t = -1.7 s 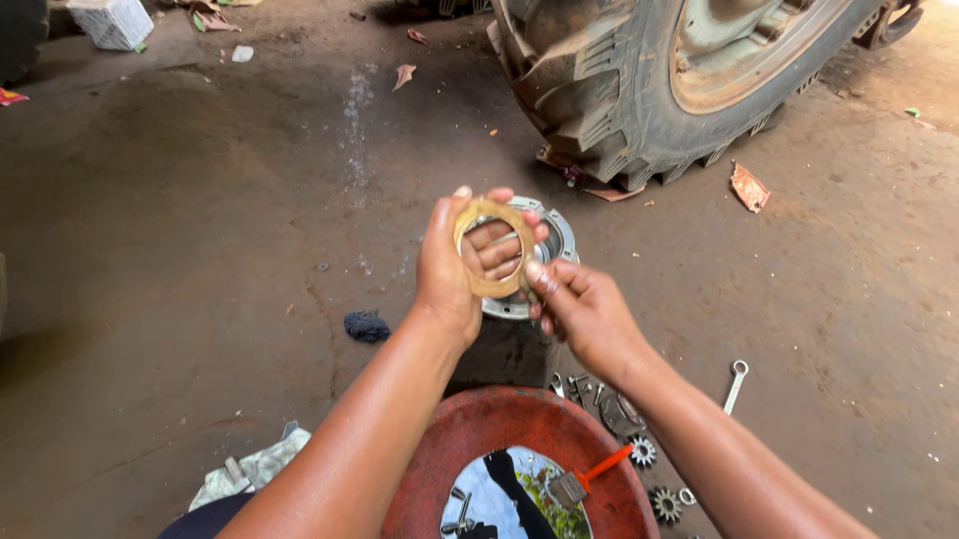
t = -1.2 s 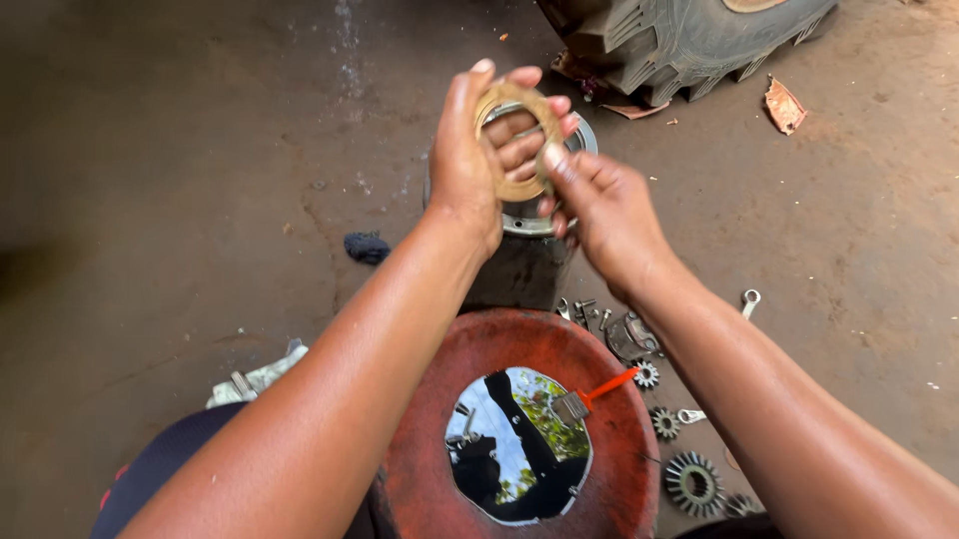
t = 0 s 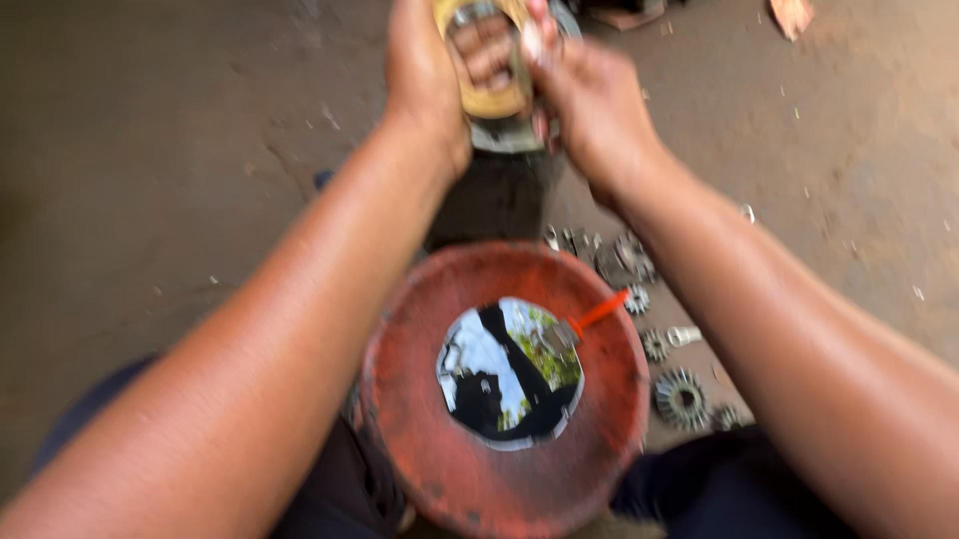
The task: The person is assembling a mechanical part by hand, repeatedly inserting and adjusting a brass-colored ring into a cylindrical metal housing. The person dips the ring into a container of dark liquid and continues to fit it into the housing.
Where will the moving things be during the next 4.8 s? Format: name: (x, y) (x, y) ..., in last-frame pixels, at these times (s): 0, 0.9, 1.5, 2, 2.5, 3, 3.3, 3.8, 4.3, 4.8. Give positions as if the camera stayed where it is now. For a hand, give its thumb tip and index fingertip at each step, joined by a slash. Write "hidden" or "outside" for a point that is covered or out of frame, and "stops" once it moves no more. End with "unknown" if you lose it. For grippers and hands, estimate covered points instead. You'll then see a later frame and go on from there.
brass ring washer: (485, 51) outside outside outside outside outside outside outside (486, 8) (508, 2)
small piece of sandpaper: (523, 57) outside outside outside outside (521, 30) (516, 16) (515, 38) (519, 25) outside
left hand: outside/(492, 4) outside outside outside outside outside outside outside outside outside
right hand: (530, 42)/(520, 74) outside/(536, 5) outside/(527, 11) outside/(541, 17) outside/(529, 15) (528, 10)/(528, 41) (527, 1)/(526, 37) (530, 6)/(524, 39) (530, 10)/(527, 37) outside/(547, 20)

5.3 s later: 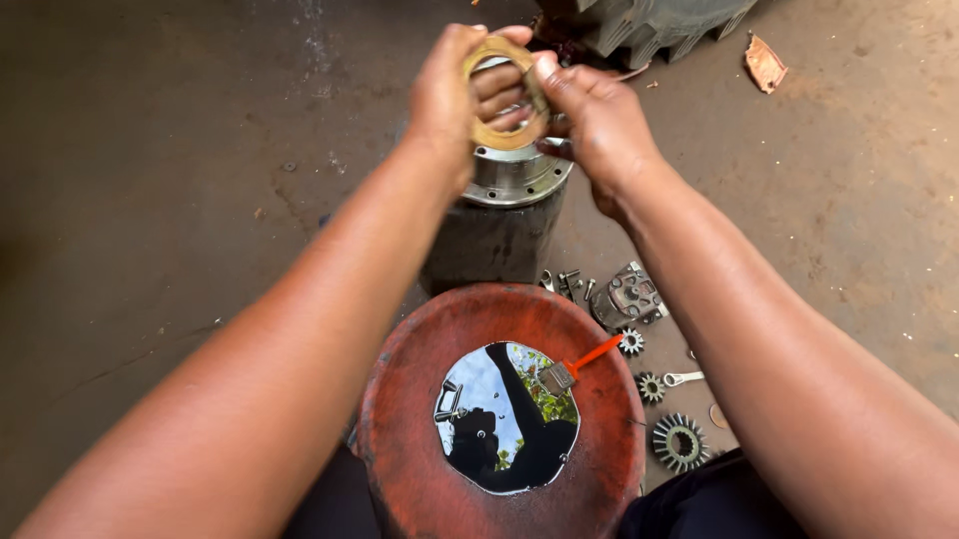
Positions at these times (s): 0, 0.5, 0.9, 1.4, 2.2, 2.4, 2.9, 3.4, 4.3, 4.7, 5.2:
brass ring washer: (503, 94) (490, 107) (493, 105) (533, 121) (511, 134) (518, 166) (537, 136) (561, 135) (515, 165) (528, 159) (530, 152)
small piece of sandpaper: (538, 79) (526, 107) (525, 107) (548, 81) (568, 115) (549, 143) hidden hidden (539, 116) (519, 110) (531, 108)
left hand: (462, 32)/(518, 37) (464, 45)/(514, 46) (458, 40)/(505, 44) (518, 82)/(533, 100) (476, 61)/(532, 75) (485, 98)/(540, 134) (525, 76)/(555, 104) (562, 71)/(586, 109) (510, 88)/(542, 125) (494, 60)/(554, 124) (506, 70)/(561, 121)
right hand: (536, 74)/(528, 108) (534, 89)/(523, 114) (524, 99)/(519, 116) (563, 66)/(552, 87) (576, 98)/(559, 97) (564, 135)/(558, 132) (531, 392)/(537, 391) (501, 416)/(508, 423) (547, 108)/(544, 104) (537, 98)/(538, 82) (557, 104)/(548, 92)

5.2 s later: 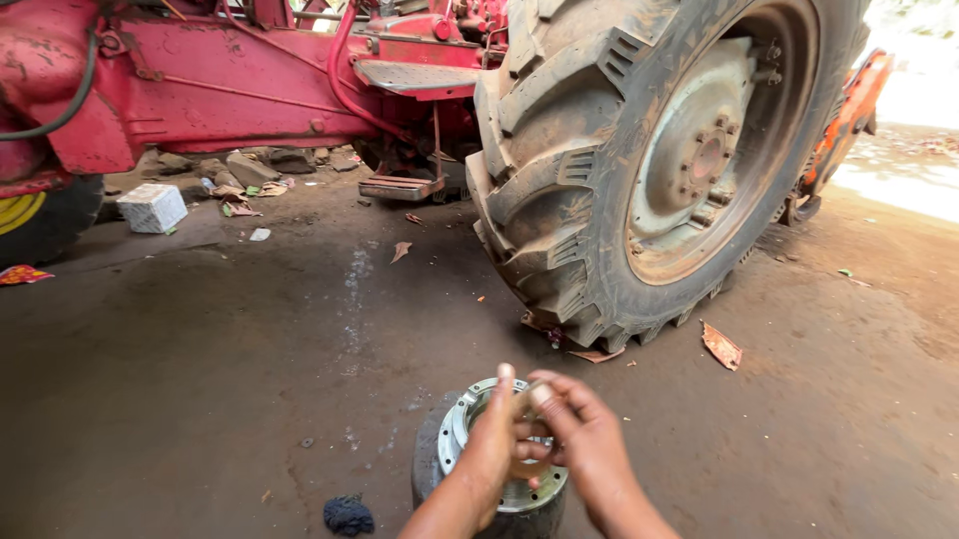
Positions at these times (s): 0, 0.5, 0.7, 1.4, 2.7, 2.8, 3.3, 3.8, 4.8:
brass ring washer: (529, 434) (532, 444) (529, 447) hidden (515, 475) (517, 464) (525, 471) (511, 472) (509, 466)
small piece of sandpaper: (526, 398) hidden hidden hidden hidden hidden (561, 437) (548, 459) (526, 446)
left hand: (505, 375)/(551, 404) (517, 390)/(552, 408) (510, 397)/(547, 408) (502, 386)/(531, 371) (504, 432)/(524, 448) (498, 438)/(517, 453) (507, 437)/(526, 441) (490, 448)/(482, 447) (528, 499)/(492, 432)
right hand: (546, 398)/(538, 383) (549, 408)/(547, 385) (536, 416)/(535, 394) (495, 470)/(527, 384) (507, 523)/(505, 471) (516, 497)/(517, 470) (567, 445)/(567, 440) (557, 462)/(564, 458) (533, 451)/(552, 454)

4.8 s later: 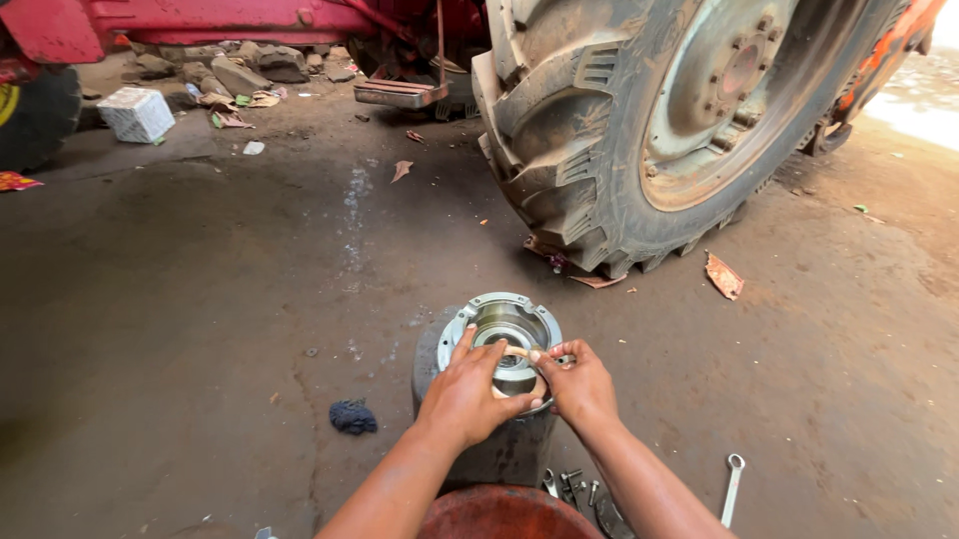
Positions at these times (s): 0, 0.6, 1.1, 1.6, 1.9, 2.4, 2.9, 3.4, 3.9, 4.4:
right hand: (539, 364)/(557, 368) (546, 359)/(595, 334) (543, 365)/(570, 341) (532, 354)/(582, 339) (529, 357)/(582, 339) (534, 355)/(588, 337) (533, 362)/(586, 343) (535, 362)/(560, 367) (545, 366)/(551, 377) (540, 363)/(581, 365)

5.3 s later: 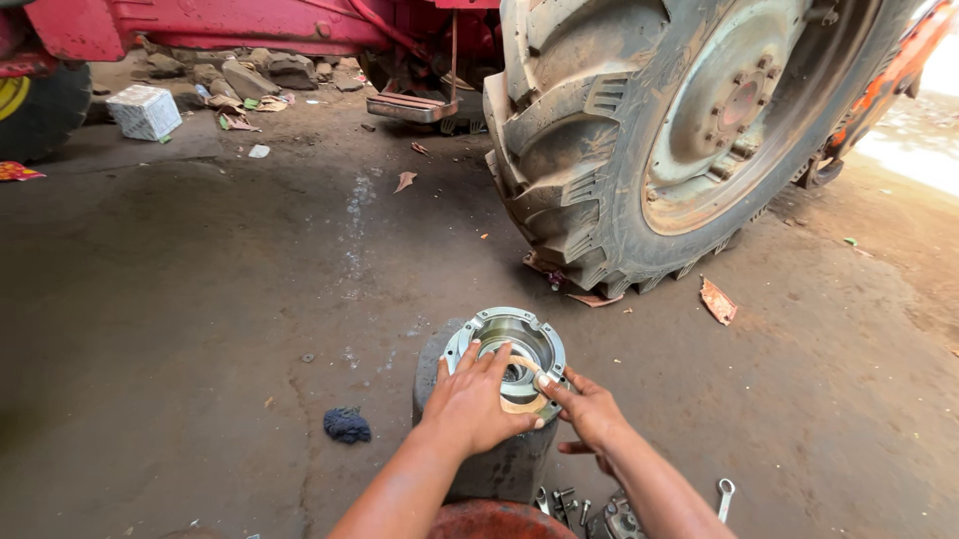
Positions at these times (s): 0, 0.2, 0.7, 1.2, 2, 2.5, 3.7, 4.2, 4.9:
brass ring washer: (517, 385) (519, 391) (521, 385) (520, 385) (525, 385) (538, 386) (537, 367) (536, 370) (532, 375)
small piece of sandpaper: (539, 382) (540, 385) (543, 372) (540, 396) (549, 390) hidden (554, 363) (550, 369) (545, 370)
left hand: (536, 426)/(501, 345) (533, 433)/(509, 357) (538, 426)/(509, 355) (537, 423)/(507, 353) (541, 423)/(514, 355) (557, 418)/(526, 359) (558, 402)/(515, 321) (557, 408)/(525, 338) (559, 408)/(528, 338)
right hand: (542, 382)/(562, 369) (544, 384)/(567, 370) (546, 374)/(576, 362) (542, 386)/(581, 367) (547, 378)/(587, 359) (558, 369)/(584, 344) (555, 360)/(578, 335) (551, 368)/(583, 351) (554, 372)/(587, 365)

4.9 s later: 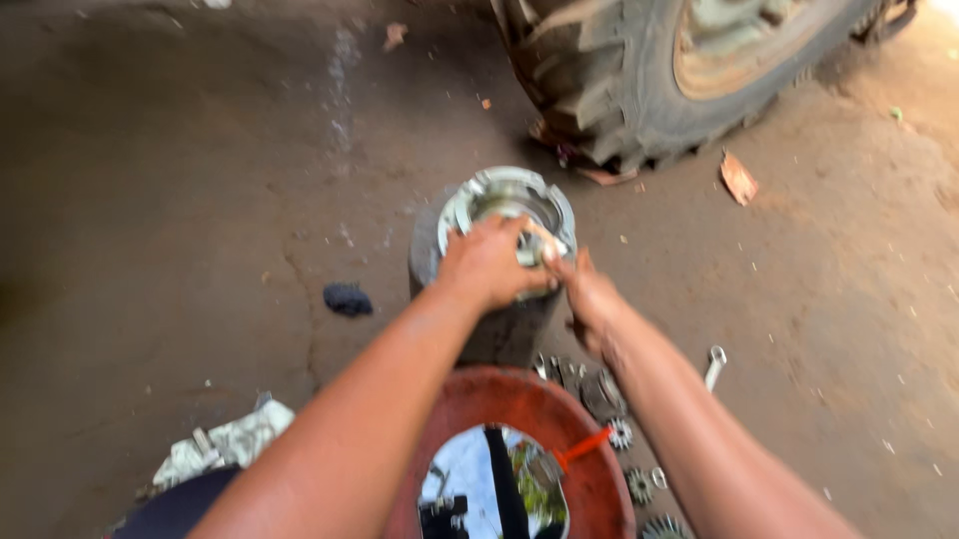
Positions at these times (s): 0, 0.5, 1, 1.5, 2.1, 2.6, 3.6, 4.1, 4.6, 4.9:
small piece of sandpaper: (545, 252) (542, 253) (550, 244) (548, 274) (549, 249) (541, 259) (554, 257) (554, 264) stops
left hand: (556, 283)/(527, 215) (556, 293)/(523, 225) (554, 296)/(523, 230) (551, 293)/(520, 229) (553, 296)/(519, 230) (551, 282)/(510, 219) (553, 302)/(518, 240) stops

